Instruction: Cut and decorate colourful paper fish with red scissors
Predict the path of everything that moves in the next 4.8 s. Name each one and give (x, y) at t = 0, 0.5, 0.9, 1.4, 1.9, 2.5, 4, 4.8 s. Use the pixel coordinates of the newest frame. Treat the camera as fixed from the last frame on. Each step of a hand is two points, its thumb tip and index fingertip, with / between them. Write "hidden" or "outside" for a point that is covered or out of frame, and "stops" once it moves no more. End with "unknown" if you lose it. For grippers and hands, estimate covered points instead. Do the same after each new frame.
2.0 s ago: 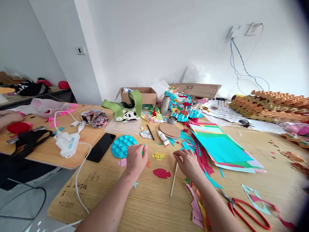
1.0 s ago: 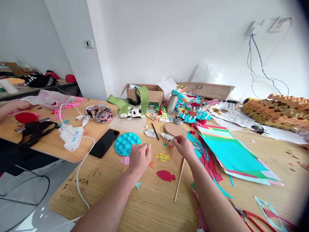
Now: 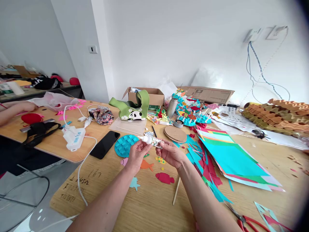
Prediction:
small white glue bottle: (151, 140) (181, 133) (174, 136) (175, 136) (176, 137) (180, 138) (169, 146) (169, 146)
left hand: (152, 145)/(150, 141) (156, 154)/(156, 153) (153, 157)/(155, 155) (152, 159)/(158, 156) (152, 159)/(157, 155) (156, 166)/(162, 162) (161, 172)/(162, 166) (162, 172)/(162, 166)
right hand: (160, 143)/(157, 141) (189, 133)/(189, 134) (181, 136)/(179, 137) (180, 135)/(180, 136) (180, 135)/(181, 138) (181, 135)/(182, 137) (166, 149)/(166, 147) (166, 150)/(165, 147)

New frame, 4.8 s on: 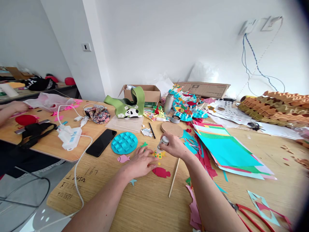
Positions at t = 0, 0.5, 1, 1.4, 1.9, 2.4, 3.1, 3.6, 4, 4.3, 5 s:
small white glue bottle: (164, 141) (164, 141) (164, 141) (164, 142) (164, 142) (165, 142) (165, 141) (169, 138) (195, 122) (189, 123) (163, 129)
left hand: (158, 166)/(159, 161) (158, 166)/(159, 161) (158, 167)/(159, 161) (158, 167)/(159, 161) (158, 167)/(159, 161) (158, 167)/(159, 160) (158, 167)/(159, 161) (157, 167)/(159, 161) (157, 166)/(159, 160) (153, 154)/(156, 150) (152, 154)/(155, 153)
right hand: (161, 145)/(161, 142) (161, 145)/(161, 142) (162, 146)/(161, 142) (162, 146)/(161, 142) (162, 146)/(161, 142) (162, 146)/(161, 142) (163, 146)/(161, 142) (172, 136)/(172, 133) (197, 125)/(197, 123) (187, 126)/(190, 123) (158, 131)/(164, 128)

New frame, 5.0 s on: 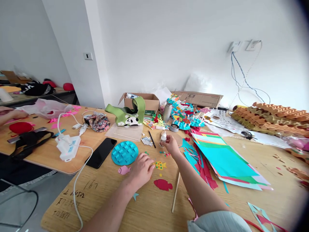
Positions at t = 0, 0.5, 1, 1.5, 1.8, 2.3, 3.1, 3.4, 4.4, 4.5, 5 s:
tiny red paper piece: hidden hidden hidden hidden hidden hidden hidden (168, 155) (167, 155) (167, 155) (162, 150)
left hand: (154, 165)/(156, 164) (155, 170)/(157, 169) (155, 170)/(157, 169) (155, 170)/(156, 170) (155, 169)/(157, 170) (155, 170)/(157, 171) (155, 169)/(157, 170) (155, 169)/(157, 171) (155, 170)/(156, 171) (155, 170)/(156, 171) (155, 164)/(156, 163)
right hand: (159, 141)/(165, 137) (169, 144)/(167, 139) (174, 153)/(165, 152) (174, 151)/(167, 150) (174, 152)/(168, 153) (179, 154)/(171, 154) (173, 152)/(167, 151) (172, 152)/(166, 153) (169, 153)/(167, 154) (170, 153)/(167, 154) (163, 150)/(163, 153)

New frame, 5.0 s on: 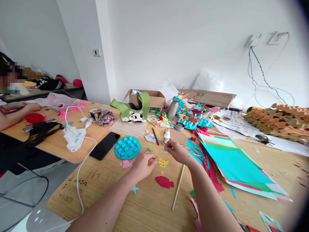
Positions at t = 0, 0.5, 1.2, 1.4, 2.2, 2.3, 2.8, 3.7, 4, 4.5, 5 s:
tiny red paper piece: (165, 148) (153, 152) (152, 152) (153, 151) (153, 153) (153, 153) (153, 155) (153, 153) (152, 153) (155, 156) (155, 156)
left hand: (157, 161)/(158, 159) (157, 153)/(155, 156) (155, 152)/(154, 155) (156, 152)/(154, 155) (155, 152)/(152, 154) (155, 152)/(152, 154) (155, 155)/(152, 156) (156, 154)/(152, 155) (155, 153)/(152, 153) (159, 158)/(154, 157) (158, 157)/(154, 156)
right hand: (166, 148)/(166, 150) (155, 152)/(155, 153) (156, 152)/(154, 153) (156, 151)/(154, 152) (154, 152)/(154, 154) (154, 152)/(155, 155) (155, 155)/(155, 156) (165, 133)/(164, 135) (220, 183)/(221, 188) (238, 154)/(235, 159) (221, 164)/(222, 170)

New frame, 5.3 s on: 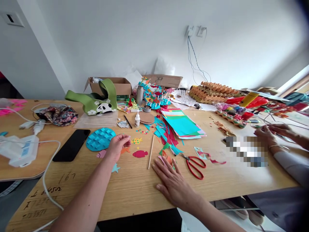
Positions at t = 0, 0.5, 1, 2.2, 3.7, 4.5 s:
red scissors: (193, 164) (191, 165) (194, 158) (138, 140) (130, 150) (127, 150)
tiny red paper piece: (129, 138) (130, 138) (131, 138) (135, 142) (130, 137) (129, 138)
left hand: (132, 137)/(130, 139) (132, 137)/(130, 139) (133, 137)/(132, 139) (137, 142)/(136, 143) (131, 135)/(129, 137) (131, 134)/(130, 139)
right hand: (159, 184)/(153, 165) (192, 164)/(189, 164) (194, 154)/(192, 152) (137, 140)/(142, 138) (130, 145)/(131, 148) (129, 145)/(130, 151)

